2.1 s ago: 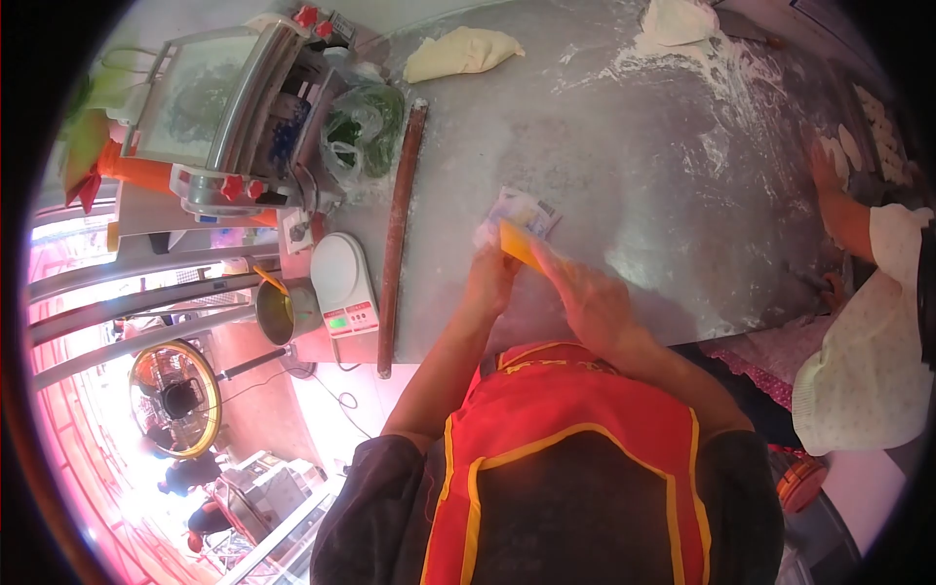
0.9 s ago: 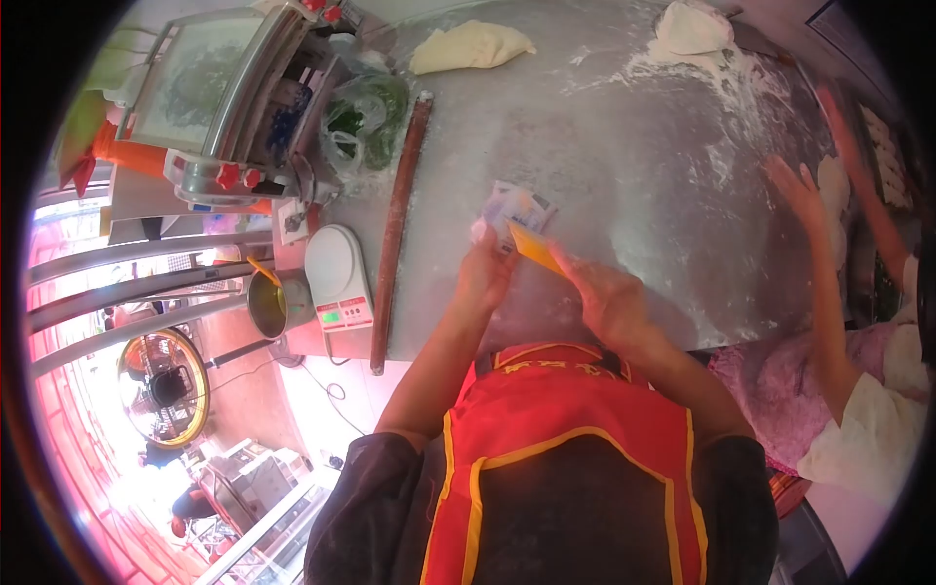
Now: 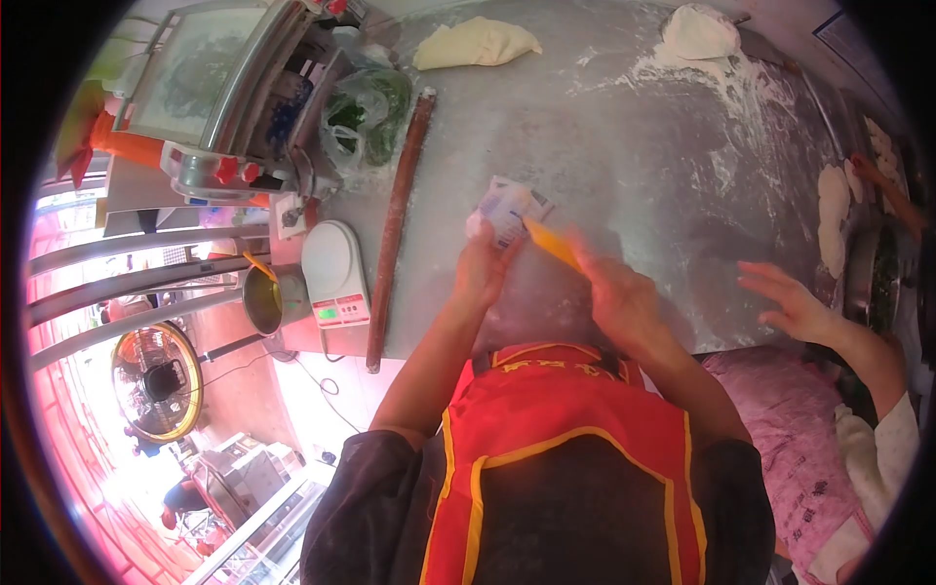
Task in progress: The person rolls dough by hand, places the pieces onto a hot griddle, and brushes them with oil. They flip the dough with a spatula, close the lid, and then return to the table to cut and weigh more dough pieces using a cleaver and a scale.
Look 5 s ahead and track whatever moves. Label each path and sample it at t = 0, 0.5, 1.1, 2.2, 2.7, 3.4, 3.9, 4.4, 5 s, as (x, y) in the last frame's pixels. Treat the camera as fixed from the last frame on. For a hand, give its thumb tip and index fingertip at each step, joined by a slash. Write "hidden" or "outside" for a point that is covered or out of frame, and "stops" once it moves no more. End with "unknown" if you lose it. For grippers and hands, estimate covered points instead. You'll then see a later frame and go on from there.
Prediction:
blue and white plastic packet: (510, 206) (510, 205) (508, 203) (507, 152) (580, 1) (567, 13) stops
yellow dough scraper: (553, 244) (551, 240) (543, 243) (610, 182) (641, 195) (706, 202) (633, 131) (516, 59) (554, 96)
large lump of dough: (475, 45) (475, 45) (475, 45) (475, 45) (475, 45) (475, 45) (481, 42) (468, 44) (500, 68)
left hand: (483, 221)/(497, 213) (481, 218)/(496, 211) (480, 218)/(494, 209) (485, 119)/(499, 136) (570, 0)/(563, 6) (546, 171)/(544, 146) (442, 45)/(422, 32) (438, 42)/(431, 32) (468, 74)/(448, 60)
right hand: (599, 278)/(572, 235) (597, 277)/(569, 234) (589, 267)/(566, 228) (640, 213)/(643, 165) (658, 200)/(670, 171) (719, 207)/(733, 198) (631, 128)/(648, 108) (503, 42)/(511, 16) (529, 63)/(531, 33)

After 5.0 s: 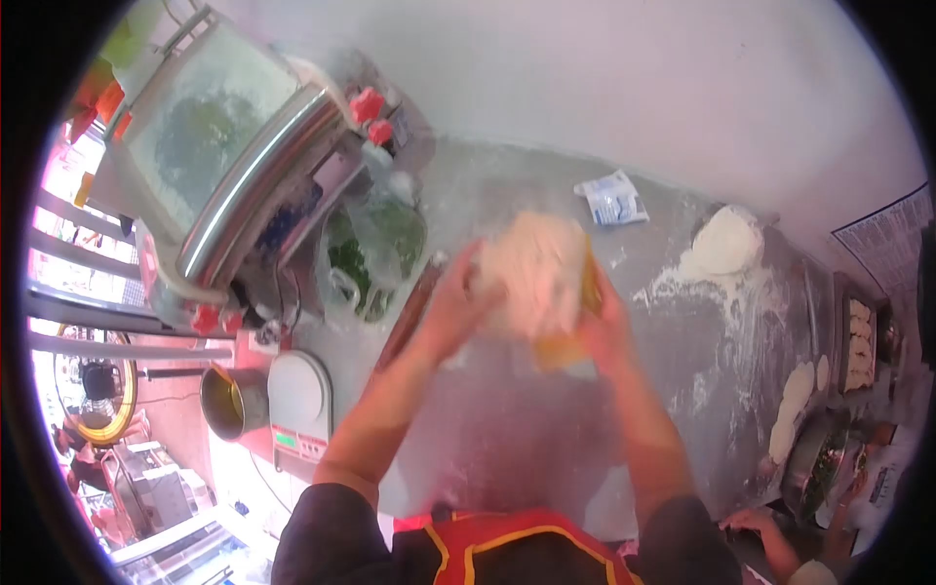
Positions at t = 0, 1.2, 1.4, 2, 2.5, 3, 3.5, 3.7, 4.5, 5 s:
yellow dough scraper: (573, 314) (554, 231) (524, 211) (552, 454) (673, 482) (688, 454) (688, 454) (688, 454) (688, 454) hidden
steel cleaver: hidden hidden hidden hidden hidden hidden hidden (671, 489) (684, 505) (709, 501)
large lump of dough: (532, 273) (548, 453) (548, 453) (548, 453) (558, 455) (562, 444) (547, 439) (562, 456) (623, 459) (732, 382)
left hand: (501, 289)/(482, 250) (466, 417)/(452, 388) (465, 418)/(451, 387) (462, 418)/(454, 395) (525, 476)/(523, 443) (565, 472)/(578, 448) (546, 428)/(529, 392) (573, 487)/(575, 455) (648, 456)/(640, 439) (722, 419)/(748, 391)
right hand: (570, 306)/(582, 257) (561, 236)/(586, 198) (530, 218)/(538, 175) (581, 500)/(557, 480) (676, 516)/(701, 497) (810, 443)/(833, 429) (782, 490)/(781, 488) (687, 526)/(691, 525) (666, 538)/(658, 544) (692, 532)/(683, 535)

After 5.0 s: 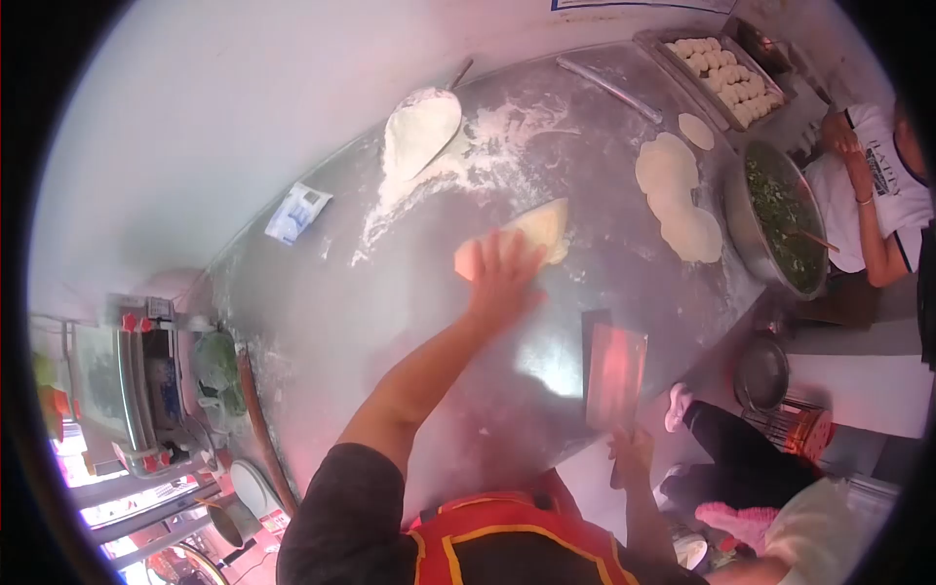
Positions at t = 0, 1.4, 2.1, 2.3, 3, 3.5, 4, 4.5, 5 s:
steel cleaver: (616, 377) (361, 459) (325, 504) (327, 502) (310, 485) (311, 483) (311, 490) (288, 504) (326, 492)
large lump of dough: (516, 243) (332, 467) (319, 482) (319, 483) (315, 488) (315, 488) (304, 523) (272, 549) (272, 549)
portion of dough: hidden hidden hidden hidden (241, 491) (247, 488) (247, 488) (246, 481) (279, 408)
left hand: (541, 286)/(536, 237) (344, 481)/(314, 461) (341, 507)/(310, 488) (340, 507)/(314, 490) (238, 501)/(232, 502) (315, 491)/(301, 479) (333, 487)/(319, 473) (249, 499)/(229, 501) (298, 463)/(266, 441)
right hand: (617, 425)/(612, 433) (406, 502)/(414, 491) (361, 532)/(362, 523) (361, 528)/(364, 519) (342, 509)/(344, 497) (340, 505)/(345, 492) (345, 520)/(358, 513) (319, 533)/(327, 520) (361, 525)/(369, 519)

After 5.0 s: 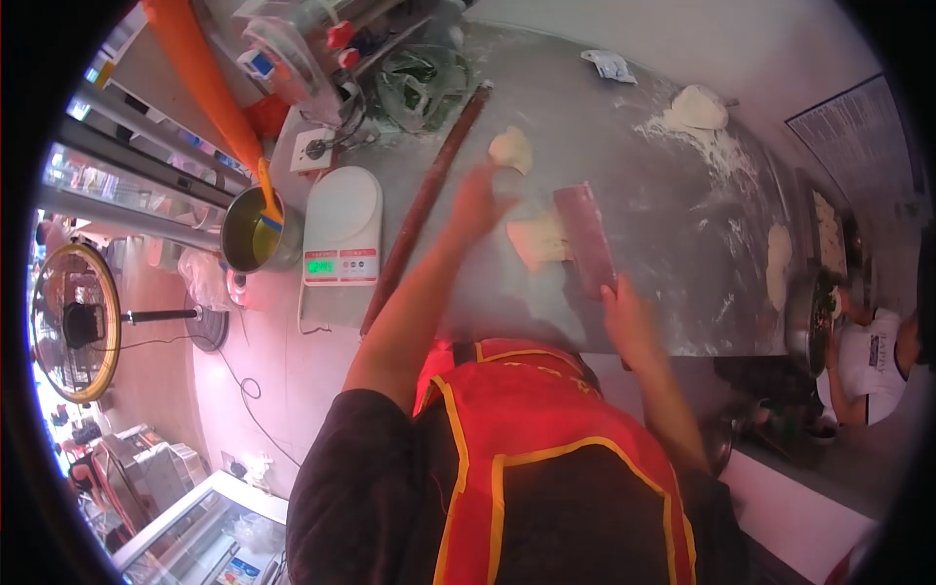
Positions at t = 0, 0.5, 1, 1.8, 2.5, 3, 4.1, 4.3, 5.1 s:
steel cleaver: (585, 238) (552, 219) (540, 214) (653, 263) (696, 289) (676, 278) (630, 228) (624, 231) (414, 223)
large lump of dough: (540, 240) (573, 222) (578, 220) (591, 229) (622, 260) (634, 267) (557, 257) stops
left hand: (515, 204)/(493, 161) (542, 247)/(525, 212) (331, 191)/(324, 195) (574, 222)/(556, 193) (588, 240)/(574, 222) (599, 258)/(603, 230) (410, 241)/(405, 233) (377, 231)/(365, 223) (325, 222)/(322, 225)
right hand: (606, 288)/(615, 287) (575, 267)/(580, 257) (566, 272)/(569, 266) (648, 314)/(650, 314) (683, 328)/(686, 327) (667, 318)/(671, 319) (639, 277)/(637, 280) (632, 280)/(632, 282) (464, 261)/(478, 253)

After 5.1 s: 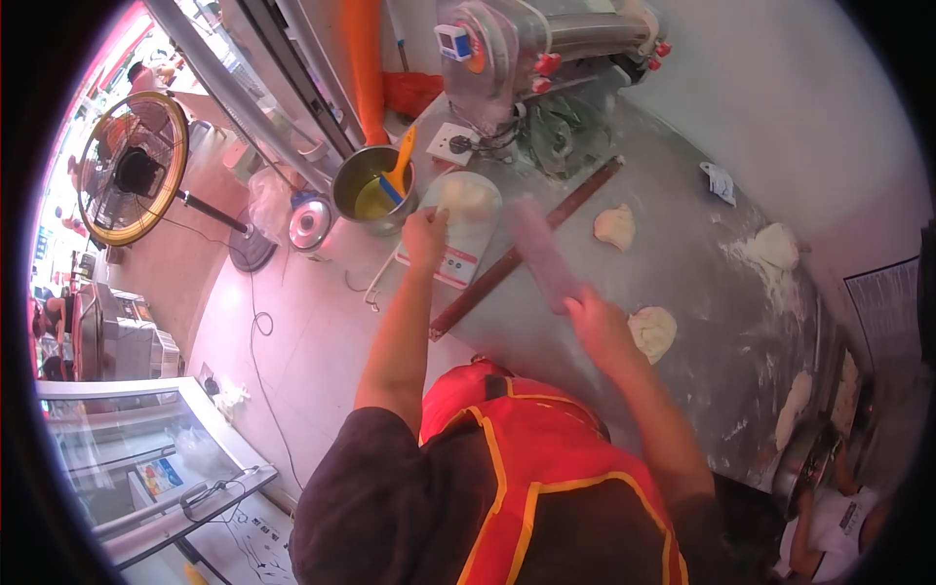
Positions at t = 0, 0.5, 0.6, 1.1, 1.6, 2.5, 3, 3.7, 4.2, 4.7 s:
steel cleaver: (541, 253) (448, 216) (453, 220) (634, 322) (664, 351) (691, 345) (658, 311) (654, 310) (557, 244) (506, 204)
large lump of dough: (652, 333) (652, 333) (652, 333) (652, 333) (652, 333) (669, 336) (670, 325) (661, 320) stops
portion of dough: (467, 199) (465, 197) (466, 198) (466, 198) (470, 199) (668, 278) stops
small scrap of dough: hidden hidden hidden (566, 300) (551, 287) stops
left hand: (446, 213)/(439, 214) (436, 217)/(432, 221) (431, 219)/(430, 222) (555, 299)/(562, 289) (469, 219)/(462, 183) (654, 345)/(649, 311) (643, 332)/(633, 308) (442, 207)/(432, 219) (487, 285)/(484, 276) (455, 219)/(437, 200)
right hand: (571, 303)/(583, 302) (485, 250)/(491, 244) (491, 256)/(498, 252) (644, 360)/(641, 364) (669, 388)/(666, 397) (696, 391)/(700, 392) (669, 354)/(672, 349) (662, 345)/(669, 344) (584, 283)/(593, 280) (537, 237)/(546, 234)

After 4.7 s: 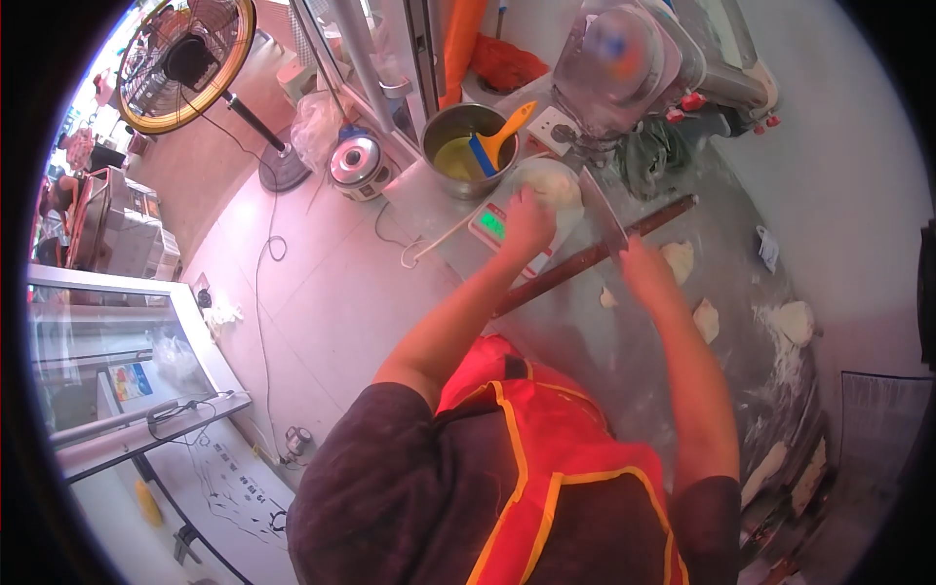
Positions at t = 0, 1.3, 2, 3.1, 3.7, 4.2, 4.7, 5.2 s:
steel cleaver: (604, 212) (634, 272) (676, 352) (632, 335) (619, 316) (619, 318) (624, 321) (681, 346)
left hand: (546, 208)/(531, 182) (562, 244)/(559, 231) (587, 259)/(587, 244) (604, 311)/(597, 302) (566, 217)/(557, 204) (560, 204)/(564, 187) (579, 266)/(583, 251) (575, 243)/(576, 211)
right hand: (625, 253)/(632, 253) (657, 315)/(664, 313) (680, 390)/(678, 397) (644, 375)/(648, 377) (625, 359)/(630, 361) (625, 360)/(630, 364) (635, 360)/(639, 361) (677, 390)/(674, 390)

